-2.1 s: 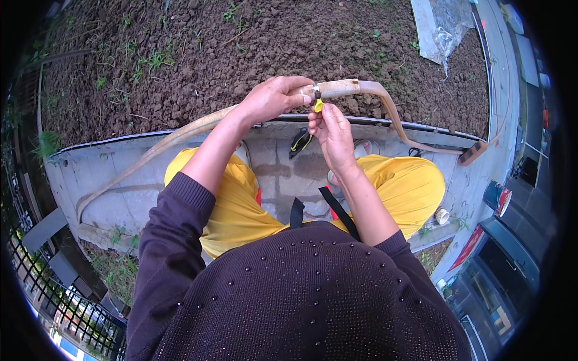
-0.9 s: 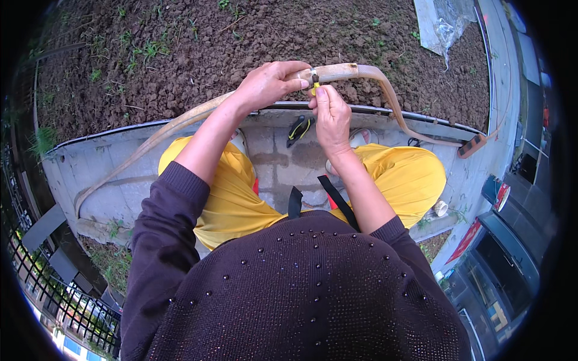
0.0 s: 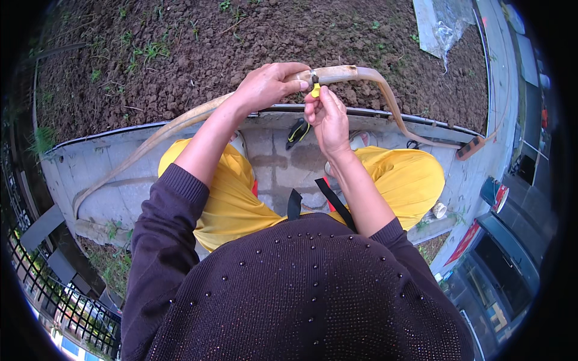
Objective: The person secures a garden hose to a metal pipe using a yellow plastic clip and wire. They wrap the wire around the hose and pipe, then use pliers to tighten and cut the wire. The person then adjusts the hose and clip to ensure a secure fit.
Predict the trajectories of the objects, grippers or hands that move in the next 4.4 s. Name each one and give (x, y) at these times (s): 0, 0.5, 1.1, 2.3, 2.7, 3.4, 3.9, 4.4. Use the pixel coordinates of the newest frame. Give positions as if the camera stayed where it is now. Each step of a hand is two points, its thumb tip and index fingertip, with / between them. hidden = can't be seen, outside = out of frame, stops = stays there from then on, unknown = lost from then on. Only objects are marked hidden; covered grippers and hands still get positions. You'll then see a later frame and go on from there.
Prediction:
beige garden hose with pipe joint: (302, 78) (297, 87) (223, 107) (301, 85) (303, 85) (301, 87) (301, 89) (291, 96)
left hand: (306, 85)/(304, 71) (308, 91)/(306, 75) (303, 90)/(305, 75) (313, 91)/(313, 75) (311, 91)/(312, 77) (308, 95)/(309, 77) (305, 99)/(300, 81) (298, 108)/(296, 82)
right hand: (323, 88)/(309, 98) (319, 168)/(331, 159) (252, 161)/(266, 137) (327, 92)/(313, 96) (329, 91)/(314, 98) (322, 92)/(313, 101) (322, 101)/(333, 103) (298, 104)/(298, 88)

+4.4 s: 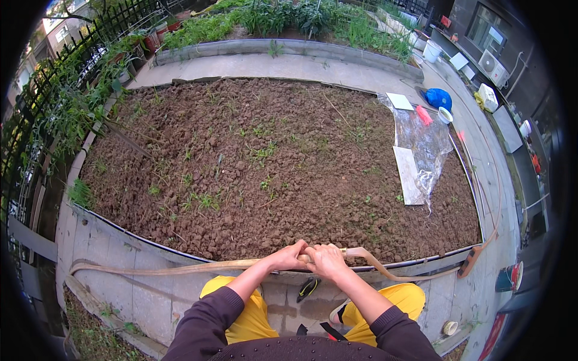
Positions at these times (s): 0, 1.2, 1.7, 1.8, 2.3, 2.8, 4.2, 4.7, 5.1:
beige garden hose with pipe joint: (303, 258) (291, 249) (298, 242) (300, 242) (291, 250) (297, 250) (304, 253) stops
hose clip with yellow plastic key: hidden (320, 251) (315, 248) (316, 249) (306, 259) (313, 258) (320, 260) stops
thin rusty wire: hidden hidden hidden hidden hidden hidden (330, 286) (302, 279) (295, 280)
left hand: (308, 266)/(308, 249) (282, 260)/(269, 252) (280, 255)/(268, 247) (280, 255)/(269, 247) (274, 260)/(264, 252) (279, 259)/(270, 252) (292, 258)/(290, 250) stops
right hand: (308, 264)/(309, 253) (305, 250)/(309, 244) (338, 287)/(337, 286) (338, 292)/(337, 293) (335, 300)/(332, 303) (341, 298)/(337, 300) (327, 280)/(330, 279) (311, 292)/(314, 294) (305, 303)/(307, 306)

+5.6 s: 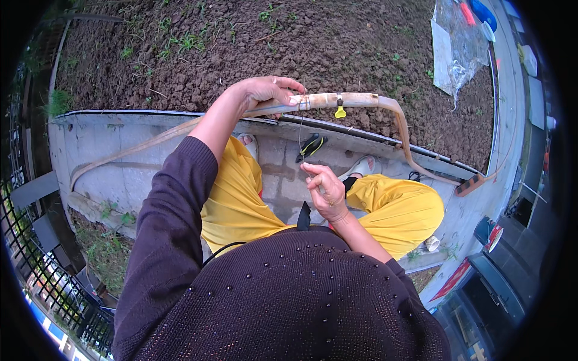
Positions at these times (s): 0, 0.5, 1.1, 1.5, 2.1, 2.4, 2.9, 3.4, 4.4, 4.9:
beige garden hose with pipe joint: (318, 100) (323, 96) (324, 89) (301, 96) (315, 94) (317, 94) (317, 92) (310, 96) (300, 94) (293, 96)
hose clip with yellow plastic key: (340, 112) (344, 107) (346, 99) (345, 102) (344, 105) (342, 106) (340, 105) (339, 106) (329, 108) (321, 107)
thin rusty wire: (301, 141) (302, 139) (298, 124) (300, 86) (308, 86) (309, 89) (309, 87) (303, 90) (296, 93) (287, 94)
left hand: (294, 105)/(304, 92) (299, 100)/(305, 85) (301, 94)/(306, 76) (303, 95)/(310, 77) (306, 95)/(309, 80) (306, 96)/(311, 79) (303, 96)/(306, 79) (300, 84)/(297, 85) (294, 92)/(286, 86) (287, 95)/(282, 85)
right hand: (310, 182)/(314, 185) (308, 180)/(312, 183) (306, 130)/(307, 121) (299, 78)/(304, 78) (306, 53)/(308, 67) (297, 56)/(303, 67) (309, 71)/(311, 71) (301, 82)/(303, 82) (295, 73)/(297, 74) (285, 76)/(287, 74)

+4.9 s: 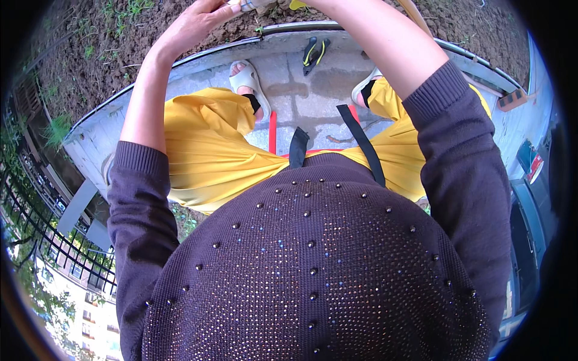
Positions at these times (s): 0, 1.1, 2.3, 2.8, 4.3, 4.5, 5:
beige garden hose with pipe joint: (255, 4) (251, 1) outside outside outside (255, 1) outside
thin rusty wire: (247, 5) outside outside outside stops
left hand: (242, 6)/outside (257, 8)/outside (260, 8)/(253, 9) (255, 12)/(246, 6) outside outside outside

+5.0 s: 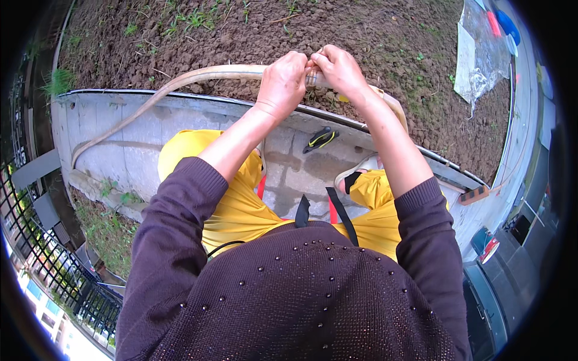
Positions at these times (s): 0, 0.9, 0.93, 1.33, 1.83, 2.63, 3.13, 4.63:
beige garden hose with pipe joint: (317, 79) (312, 88) (312, 87) (310, 95) (306, 101) (326, 88) (328, 86) (333, 95)
hose clip with yellow plastic key: (342, 97) (341, 102) (341, 102) hidden hidden (351, 103) (351, 101) (353, 108)
thin rusty wire: (312, 72) (309, 80) (309, 80) (307, 87) (310, 95) (315, 85) (318, 85) (312, 89)
black and yellow pliers: (320, 139) (320, 139) (320, 139) (320, 139) (320, 139) (325, 138) (307, 163) (324, 135)
left hand: (307, 67)/(303, 67) (302, 79)/(307, 77) (300, 78)/(306, 76) (305, 88)/(304, 90) (304, 109)/(311, 107) (311, 97)/(314, 92) (312, 94)/(316, 90) (314, 106)/(317, 88)
right hand: (311, 55)/(316, 62) (305, 65)/(309, 67) (304, 65)/(308, 67) (305, 73)/(308, 73) (312, 86)/(313, 83) (312, 156)/(307, 149) (309, 174)/(315, 162) (337, 145)/(294, 150)

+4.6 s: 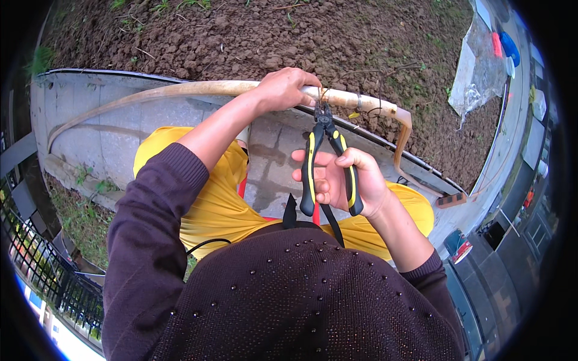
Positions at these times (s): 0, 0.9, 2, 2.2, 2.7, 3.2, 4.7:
beige garden hose with pipe joint: (334, 97) (332, 95) (331, 105) (332, 106) (328, 111) (331, 110) (332, 116)
hose clip with yellow plastic key: (354, 114) (353, 113) (350, 123) (350, 124) (348, 131) stops
thin rusty wire: (322, 94) (321, 91) (317, 99) (319, 101) (315, 107) (312, 106) (316, 115)
black and yellow pliers: (327, 144) (320, 143) (321, 152) (324, 152) (330, 155) (326, 154) (343, 157)
left hand: (313, 106)/(318, 87) (311, 103)/(317, 84) (302, 98)/(304, 94) (301, 100)/(304, 96) (301, 107)/(303, 107) (302, 105)/(302, 105) (302, 113)/(301, 114)
right hand: (343, 159)/(294, 157) (327, 145)/(302, 149) (323, 154)/(305, 163) (324, 155)/(308, 165) (328, 163)/(319, 173) (325, 157)/(312, 171) (340, 172)/(339, 188)

